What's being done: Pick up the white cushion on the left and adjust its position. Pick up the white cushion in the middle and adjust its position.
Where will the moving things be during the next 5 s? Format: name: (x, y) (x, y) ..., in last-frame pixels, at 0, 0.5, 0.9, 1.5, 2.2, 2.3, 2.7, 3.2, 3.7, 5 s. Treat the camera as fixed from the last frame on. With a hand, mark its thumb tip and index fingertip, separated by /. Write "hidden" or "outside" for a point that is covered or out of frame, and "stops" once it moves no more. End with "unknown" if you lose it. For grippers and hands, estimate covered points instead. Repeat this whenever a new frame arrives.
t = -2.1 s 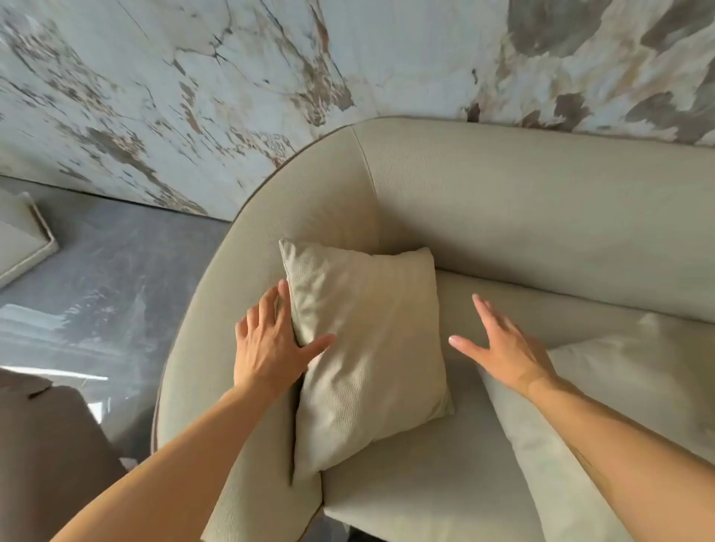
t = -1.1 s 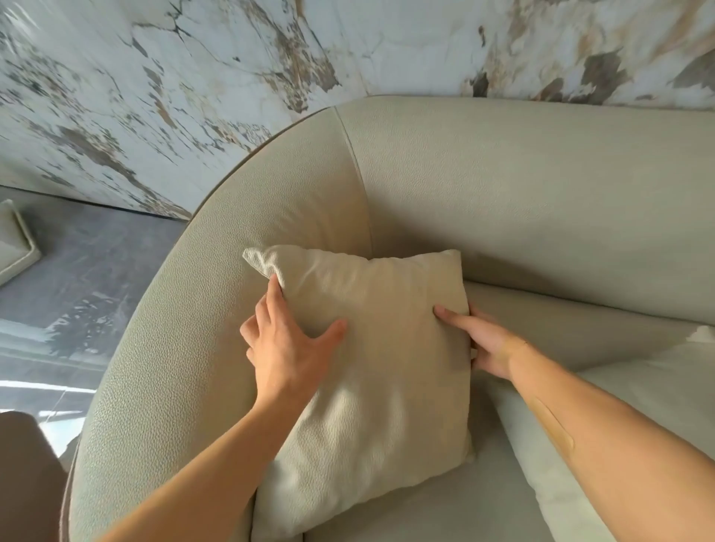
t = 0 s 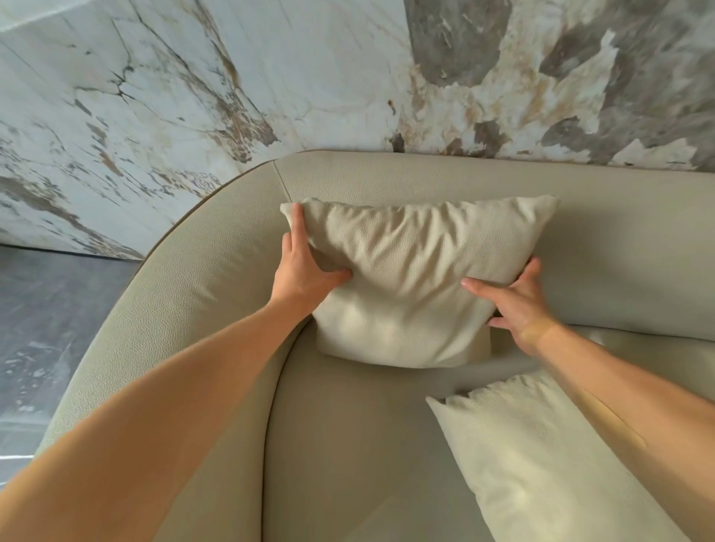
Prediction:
white leather cushion: (411, 282) (400, 291) (394, 291) (396, 288) (370, 291) stops
white leather cushion: (553, 464) (553, 464) (553, 464) (553, 464) (553, 464) (553, 464) (553, 464) (553, 464) (568, 481) (678, 324)
left hand: (349, 272)/(296, 201) (342, 284)/(309, 223) (321, 277)/(297, 218) (341, 344)/(309, 302) (344, 351)/(294, 316) (363, 362)/(311, 326) (495, 449)/(422, 403) (570, 505)/(480, 469) (538, 479)/(470, 462) (664, 348)/(575, 276)
right hand: (461, 278)/(502, 258) (449, 287)/(489, 270) (457, 291)/(500, 263) (433, 343)/(465, 308) (469, 348)/(511, 310) (505, 365)/(546, 325) (679, 437)/(704, 391) outside (653, 445)/(657, 411) outside

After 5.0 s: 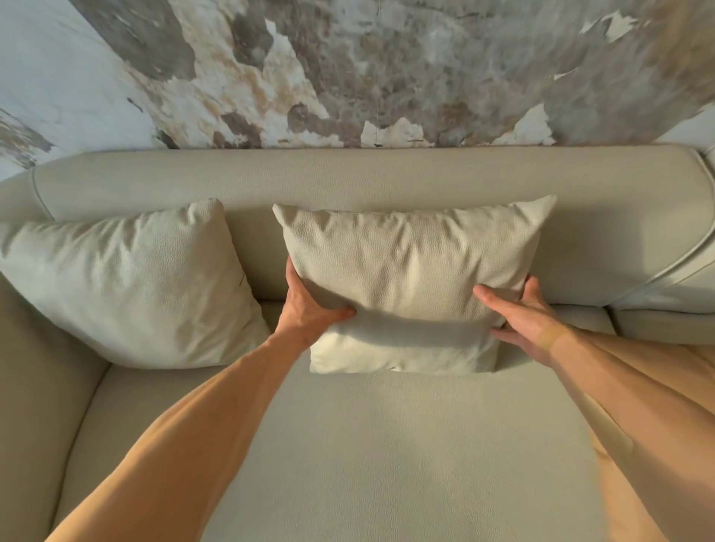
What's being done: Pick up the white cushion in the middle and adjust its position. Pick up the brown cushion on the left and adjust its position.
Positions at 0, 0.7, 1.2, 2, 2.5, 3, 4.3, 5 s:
white leather cushion: (408, 288) (425, 282) (425, 284) (415, 286) stops
brown leather cushion: (665, 391) (665, 391) (665, 391) (665, 391) (665, 391) (665, 391) (665, 391) (695, 459)
left hand: (360, 311)/(295, 252) (368, 299)/(318, 247) (347, 290)/(306, 241) (327, 397)/(267, 265) outside/(663, 313) outside outside/(631, 395) outside/(601, 374)
right hand: (476, 286)/(500, 272) (491, 281)/(517, 272) (497, 284)/(536, 262) (631, 464)/(666, 347) outside unknown

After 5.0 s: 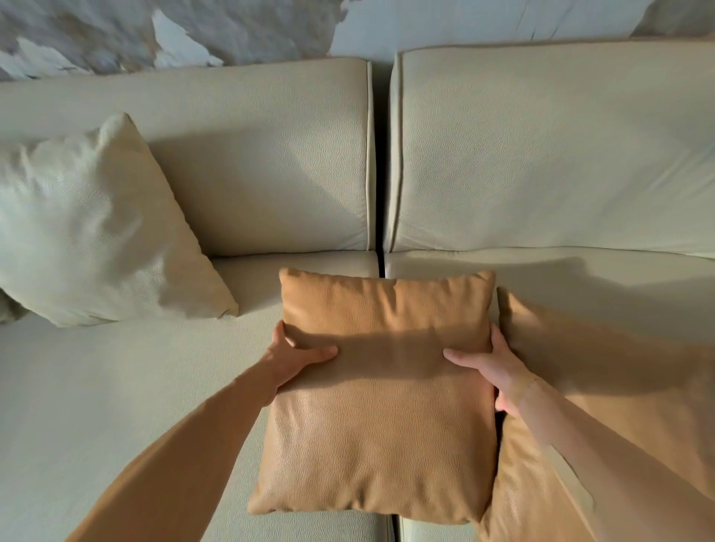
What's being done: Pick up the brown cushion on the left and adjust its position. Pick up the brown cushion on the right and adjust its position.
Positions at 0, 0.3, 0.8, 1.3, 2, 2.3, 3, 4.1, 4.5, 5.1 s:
brown leather cushion: (382, 393) (374, 333) (412, 217) (476, 222) (463, 238) (475, 229) (439, 228) stops
brown leather cushion: (609, 419) (609, 419) (609, 419) (609, 419) (609, 419) (609, 419) (609, 419) (633, 463) outside outside
left hand: (340, 352)/(285, 317) (319, 312)/(247, 265) (369, 254)/(292, 197) (439, 247)/(368, 200) (410, 253)/(357, 209) (416, 247)/(370, 201) (461, 268)/(390, 207) (638, 425)/(556, 353) outside/(659, 306) outside
right hand: (439, 348)/(479, 317) (444, 291)/(484, 263) (493, 220)/(531, 196) (556, 216)/(593, 190) (541, 241)/(571, 223) (548, 234)/(587, 221) (641, 277)/(676, 237) outside outside outside

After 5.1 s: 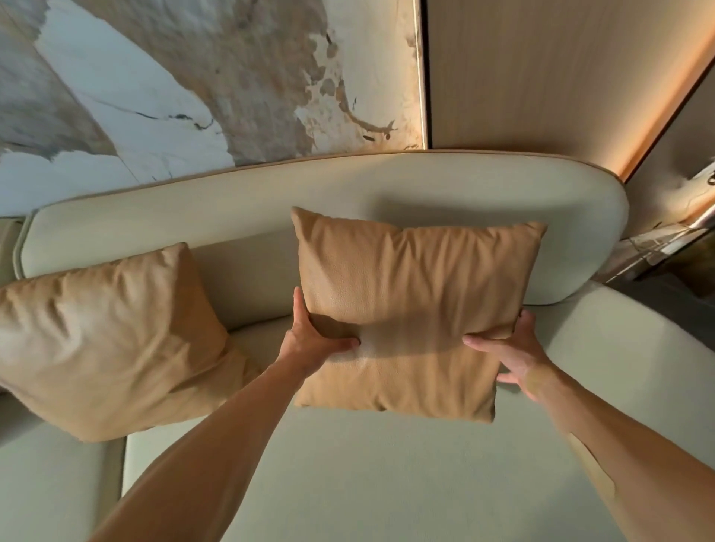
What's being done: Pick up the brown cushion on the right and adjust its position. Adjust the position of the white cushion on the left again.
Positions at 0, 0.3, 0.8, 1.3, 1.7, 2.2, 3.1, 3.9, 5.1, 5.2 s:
brown leather cushion: (408, 315) (429, 296) (453, 291) (459, 287) (439, 289) (443, 293) (443, 293) hidden hidden hidden
left hand: (361, 345)/(302, 283) (389, 331)/(330, 270) (411, 325)/(355, 263) (416, 323)/(364, 261) (391, 325)/(344, 264) (363, 341)/(307, 277) unknown
right hand: (462, 337)/(500, 307) (477, 316)/(509, 288) (497, 311)/(526, 285) (499, 307)/(528, 285) (480, 307)/(506, 288) (464, 324)/(490, 273) unknown

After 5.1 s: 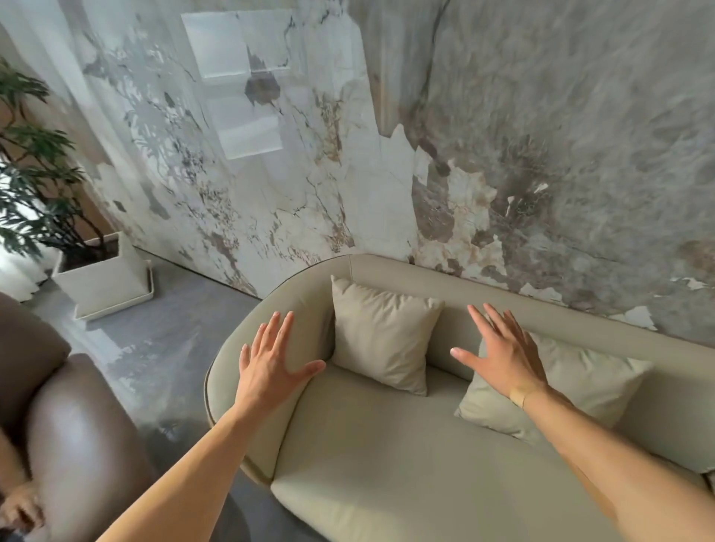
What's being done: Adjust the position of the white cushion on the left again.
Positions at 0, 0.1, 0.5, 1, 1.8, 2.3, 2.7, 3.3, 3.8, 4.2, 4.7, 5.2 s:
white leather cushion: (382, 335) (382, 335) (382, 335) (382, 335) (382, 330) (390, 330) (397, 334) (402, 322) (396, 329) (411, 331) (390, 328) (393, 331)
left hand: (321, 361)/(288, 310) (311, 350)/(283, 303) (325, 324)/(302, 284) (338, 296)/(328, 265) (336, 282)/(338, 276) (345, 281)/(344, 280) (331, 354)/(335, 353) (338, 355)/(340, 354) (359, 358)/(358, 336) (369, 356)/(365, 331) (354, 353)/(349, 332) (354, 353)/(345, 331)
right hand: (453, 345)/(472, 304) (440, 341)/(461, 301) (442, 320)/(464, 287) (454, 326)/(479, 301) (431, 305)/(438, 302) (444, 304)/(453, 305) (420, 386)/(436, 376) (428, 394)/(431, 397) (403, 373)/(427, 361) (407, 370)/(432, 364) (392, 363)/(415, 359) (401, 367)/(424, 363)

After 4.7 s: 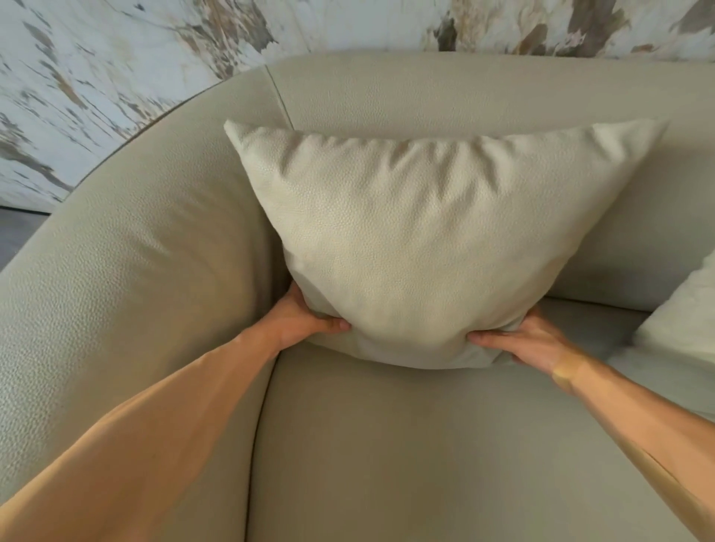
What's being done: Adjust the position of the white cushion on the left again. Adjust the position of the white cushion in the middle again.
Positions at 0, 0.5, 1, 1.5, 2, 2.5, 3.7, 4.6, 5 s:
white leather cushion: (422, 244) (430, 249) (397, 256) stops
white leather cushion: (679, 341) (679, 341) (679, 341) (679, 341) (679, 341) (679, 341) outside outside outside
left hand: (355, 335)/(322, 274) (352, 332)/(312, 275) (356, 343)/(283, 245) (685, 411)/(560, 206) outside outside outside (708, 434)/(663, 382) (657, 402)/(645, 394)
right hand: (468, 344)/(490, 299) (477, 336)/(515, 305) (528, 362)/(604, 265) outside outside outside outside outside outside

